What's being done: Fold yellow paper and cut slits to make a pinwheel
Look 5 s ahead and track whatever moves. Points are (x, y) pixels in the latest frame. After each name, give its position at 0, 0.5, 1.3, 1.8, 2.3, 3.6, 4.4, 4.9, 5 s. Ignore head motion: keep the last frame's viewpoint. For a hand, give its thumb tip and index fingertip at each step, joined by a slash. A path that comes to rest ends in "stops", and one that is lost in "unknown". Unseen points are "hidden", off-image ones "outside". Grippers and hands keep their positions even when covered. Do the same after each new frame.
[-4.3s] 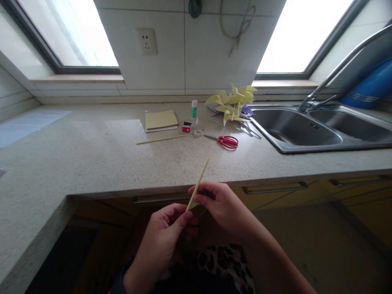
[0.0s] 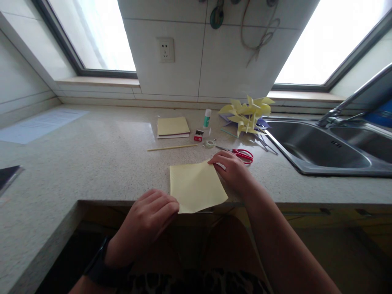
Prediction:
yellow paper sheet: (195, 186) (190, 181) (193, 180) (195, 179) (188, 178) (192, 175) (187, 175) stops
left hand: (175, 211)/(177, 215) (189, 201)/(188, 203) (192, 200)/(197, 196) (190, 202)/(196, 198) (190, 198)/(194, 193) (182, 172)/(190, 163) (176, 170)/(184, 162) stops
right hand: (212, 164)/(208, 165) (224, 172)/(216, 166) (212, 188)/(204, 183) (217, 171)/(213, 171) (208, 185)/(203, 182) (207, 204)/(200, 202) (206, 205)/(199, 198) (203, 205)/(197, 191) (203, 205)/(197, 191)

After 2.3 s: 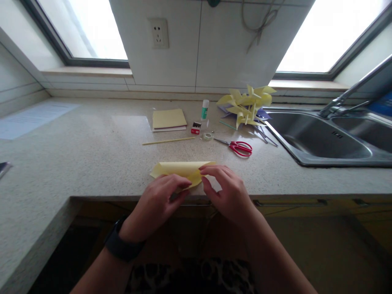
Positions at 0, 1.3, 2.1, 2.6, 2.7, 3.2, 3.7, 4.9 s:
left hand: (186, 192)/(190, 187) (178, 166)/(186, 156) (171, 164)/(180, 155) (172, 164)/(179, 154) (172, 165)/(179, 155) (172, 164)/(179, 155) (172, 164)/(179, 155) (172, 165)/(183, 164)
right hand: (204, 179)/(199, 175) (203, 198)/(196, 196) (203, 199)/(196, 192) (200, 199)/(193, 185) (200, 199)/(193, 185) (204, 199)/(197, 194) (204, 200)/(192, 188) (199, 200)/(190, 185)

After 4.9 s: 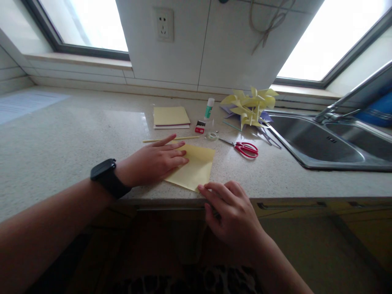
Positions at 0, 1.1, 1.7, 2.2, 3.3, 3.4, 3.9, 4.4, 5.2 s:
yellow paper sheet: (190, 167) (191, 168) (190, 168) (191, 167) (189, 155) (190, 155) (193, 163) (193, 166) (192, 168)
left hand: (178, 165)/(189, 164) (188, 181)/(196, 158) (188, 182)/(196, 158) (188, 182)/(196, 158) (190, 185)/(195, 159) stops
right hand: (208, 204)/(198, 188) (211, 202)/(204, 196) (204, 201)/(198, 181) (193, 205)/(194, 176) (182, 207)/(187, 168) (182, 207)/(187, 167) (195, 202)/(190, 178) (204, 204)/(195, 182) (210, 208)/(201, 191)

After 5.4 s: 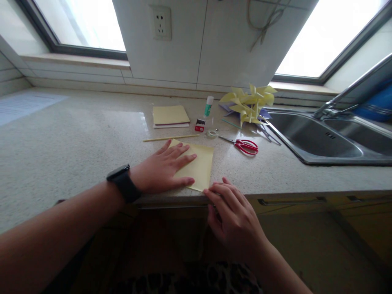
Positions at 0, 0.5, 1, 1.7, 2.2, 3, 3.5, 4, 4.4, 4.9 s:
right hand: (213, 206)/(203, 193) (210, 204)/(201, 186) (199, 204)/(195, 177) (193, 205)/(193, 172) (197, 201)/(192, 176) (213, 204)/(203, 191) (212, 205)/(203, 189) (214, 205)/(205, 190) (211, 204)/(203, 188) (201, 201)/(197, 177)

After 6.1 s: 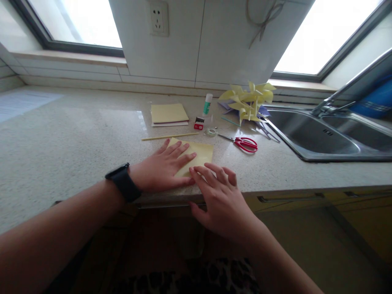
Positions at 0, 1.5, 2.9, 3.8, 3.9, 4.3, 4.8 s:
right hand: (194, 200)/(191, 171) (209, 204)/(201, 189) (198, 202)/(194, 174) (194, 199)/(192, 167) (198, 195)/(192, 172) (198, 205)/(192, 176) (189, 203)/(185, 166)

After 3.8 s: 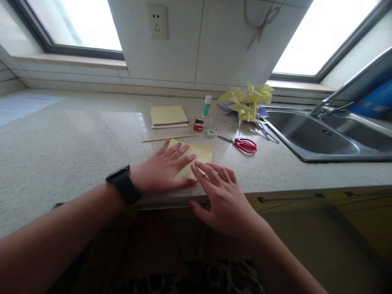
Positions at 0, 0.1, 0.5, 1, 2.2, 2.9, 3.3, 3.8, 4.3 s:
yellow paper sheet: (190, 162) (192, 164) (192, 164) (191, 159) (191, 165) (194, 167) (196, 168) (204, 180) (204, 180)
right hand: (194, 200)/(192, 168) (198, 196)/(192, 173) (198, 206)/(192, 177) (189, 204)/(185, 167) (200, 207)/(191, 174) (201, 205)/(192, 180) (205, 199)/(197, 183) (210, 195)/(210, 199) (215, 193)/(209, 195)

